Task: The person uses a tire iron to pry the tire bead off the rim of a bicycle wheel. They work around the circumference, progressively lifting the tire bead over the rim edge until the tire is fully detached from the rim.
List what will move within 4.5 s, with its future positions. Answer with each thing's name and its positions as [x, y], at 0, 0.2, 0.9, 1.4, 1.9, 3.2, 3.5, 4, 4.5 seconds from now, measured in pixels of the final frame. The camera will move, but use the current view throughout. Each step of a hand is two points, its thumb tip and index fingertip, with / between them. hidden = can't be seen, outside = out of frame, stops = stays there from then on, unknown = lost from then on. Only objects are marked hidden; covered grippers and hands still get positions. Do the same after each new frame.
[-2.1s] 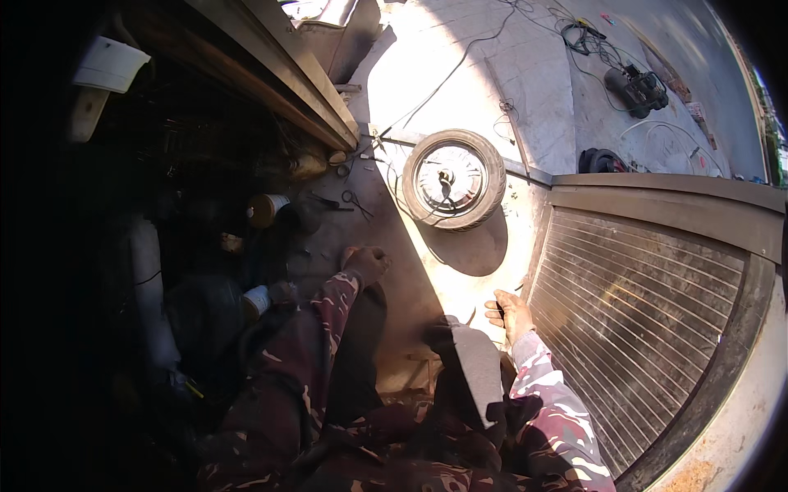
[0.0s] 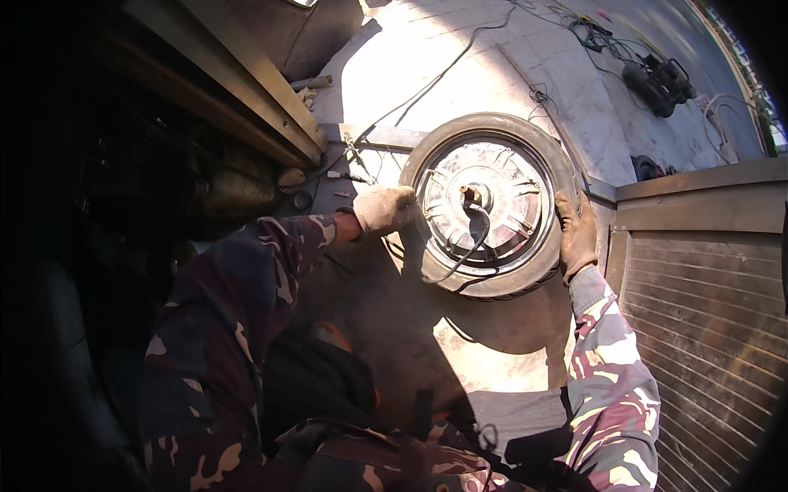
small thin metal tool: [417, 197] [428, 181] [448, 154] [416, 187] [428, 176] [425, 170] [396, 157] [397, 166] hidden
left hand: [420, 206]/[408, 201] [428, 212]/[419, 198] [450, 156]/[435, 145] [413, 222]/[411, 217] [429, 175]/[420, 181] [423, 164]/[413, 167] [396, 158]/[392, 154] [385, 163]/[387, 161] [386, 160]/[387, 157]
right hand: [575, 201]/[576, 191] [571, 206]/[576, 192] [559, 215]/[577, 199] [559, 213]/[574, 197] [561, 213]/[576, 198] [559, 214]/[574, 199] [559, 218]/[576, 202] [561, 233]/[579, 224] [559, 225]/[575, 214]

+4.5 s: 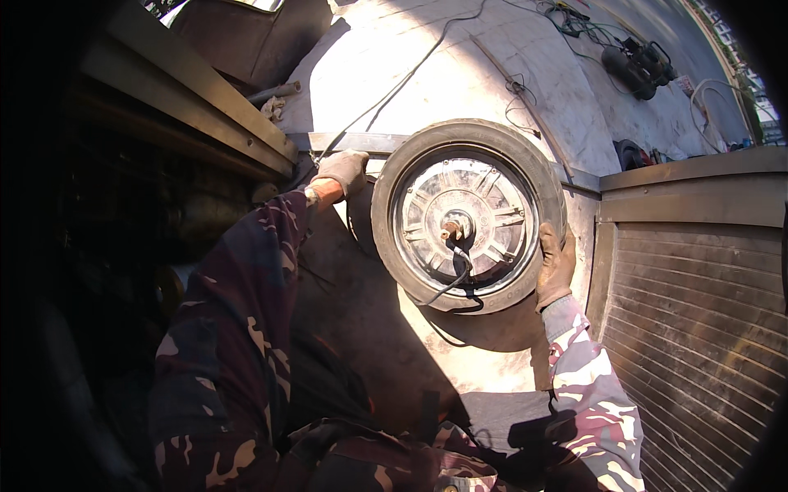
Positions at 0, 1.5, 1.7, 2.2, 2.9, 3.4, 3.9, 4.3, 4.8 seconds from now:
small thin metal tool: hidden [373, 143] [382, 155] [404, 146] [437, 147] [440, 156] stops
left hand: [359, 170]/[360, 166] [364, 166]/[363, 163] [370, 167]/[376, 164] [394, 144]/[404, 133] [432, 143]/[433, 141] [431, 158]/[432, 150] stops

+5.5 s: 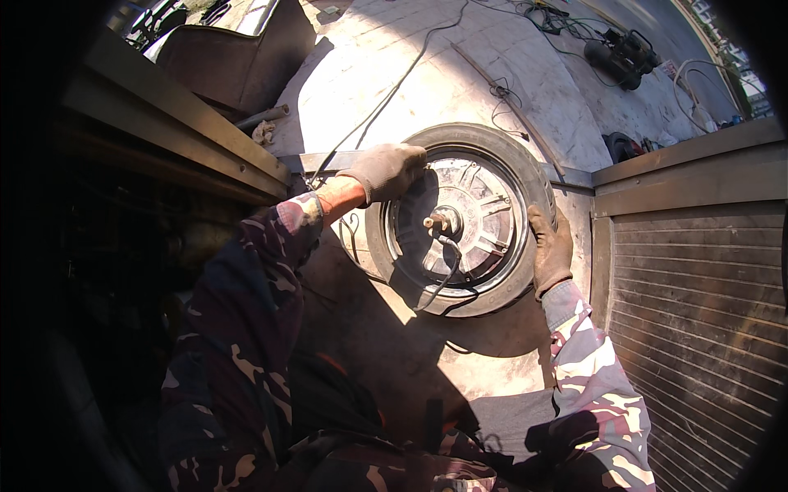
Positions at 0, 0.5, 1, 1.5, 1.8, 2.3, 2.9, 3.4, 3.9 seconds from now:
small thin metal tool: [428, 165] [429, 163] [432, 163] [431, 164] [430, 164] [424, 167] [465, 164] stops
left hand: [421, 171]/[418, 166] [421, 170]/[416, 165] [418, 168]/[417, 163] [419, 168]/[417, 164] [420, 168]/[416, 164] [420, 171]/[416, 166] [454, 168]/[457, 161] [461, 169]/[460, 165] [464, 169]/[457, 161]

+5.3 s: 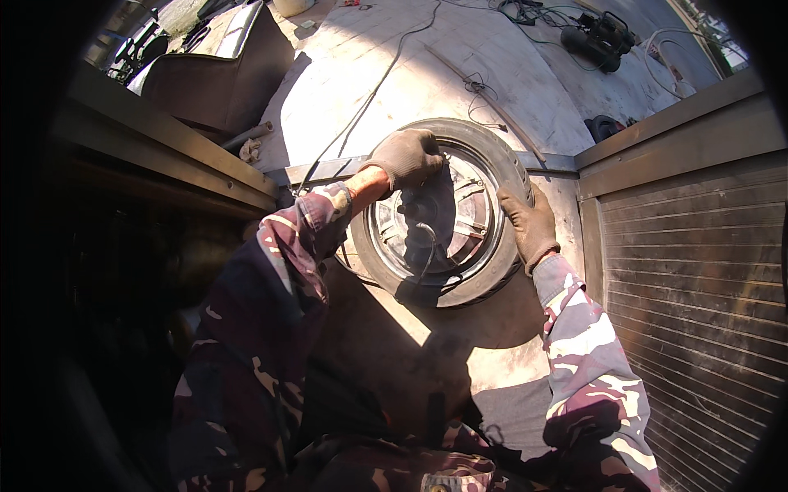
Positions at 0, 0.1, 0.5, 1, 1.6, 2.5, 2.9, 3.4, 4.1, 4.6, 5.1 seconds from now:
wheel with black tire and silver hub motor: [441, 213] [441, 212] [445, 227] [441, 227] [441, 219] [448, 219] [448, 220] [450, 221] stops
small thin metal tool: [443, 160] [445, 163] [417, 204] [395, 212] [393, 206] [393, 198] [390, 194] [390, 191] [397, 192] [396, 195] [395, 198]
left hand: [441, 158]/[430, 152] [439, 158]/[428, 150] [416, 187]/[405, 188] [388, 195]/[384, 205] [392, 198]/[390, 200] [387, 185]/[391, 193] [380, 181]/[385, 189] [384, 191]/[376, 190] [389, 192]/[383, 189] [393, 193]/[386, 191] [395, 188]/[384, 195]
right hand: [500, 195]/[512, 177] [499, 195]/[510, 175] [488, 182]/[492, 156] [480, 183]/[508, 148] [493, 178]/[517, 160] [496, 180]/[519, 161] stops

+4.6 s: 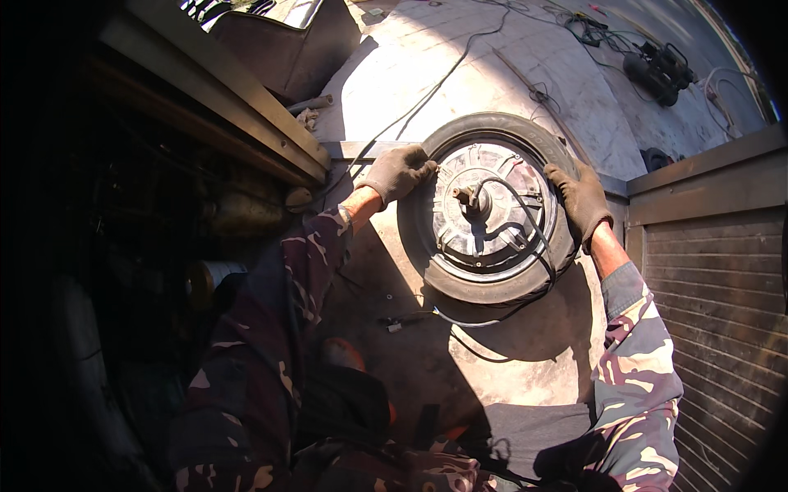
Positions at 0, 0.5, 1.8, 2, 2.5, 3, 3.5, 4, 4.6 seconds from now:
small thin metal tool: [437, 170] [436, 174] [414, 177] [411, 180] [403, 235] [434, 173] [437, 169] stops
left hand: [433, 166]/[428, 165] [436, 161]/[426, 170] [411, 155]/[418, 163] [410, 158]/[416, 165] [400, 222]/[400, 232] [427, 171]/[426, 169] [431, 168]/[429, 167] stops
right hand: [546, 168]/[566, 161] [543, 167]/[565, 162] [553, 183]/[578, 180] [552, 222]/[573, 212] [556, 163]/[561, 159] [559, 166]/[559, 162] stops

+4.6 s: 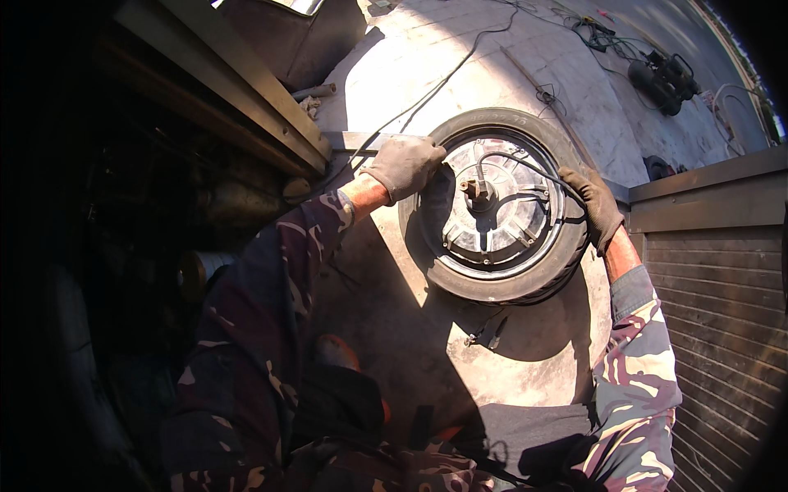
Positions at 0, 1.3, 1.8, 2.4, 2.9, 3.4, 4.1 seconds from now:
small thin metal tool: [442, 160] [440, 172] [444, 173] [440, 178] [409, 155] [419, 163] [410, 206]
left hand: [436, 164]/[430, 161] [440, 156]/[426, 163] [435, 157]/[429, 160] [440, 157]/[429, 166] [405, 132]/[404, 140] [411, 145]/[414, 156] [409, 193]/[404, 199]
right hand: [565, 172]/[568, 166] [562, 166]/[563, 165] [560, 167]/[562, 163] [561, 168]/[566, 163] [582, 172]/[600, 167] [562, 234]/[579, 250] [558, 168]/[574, 152]

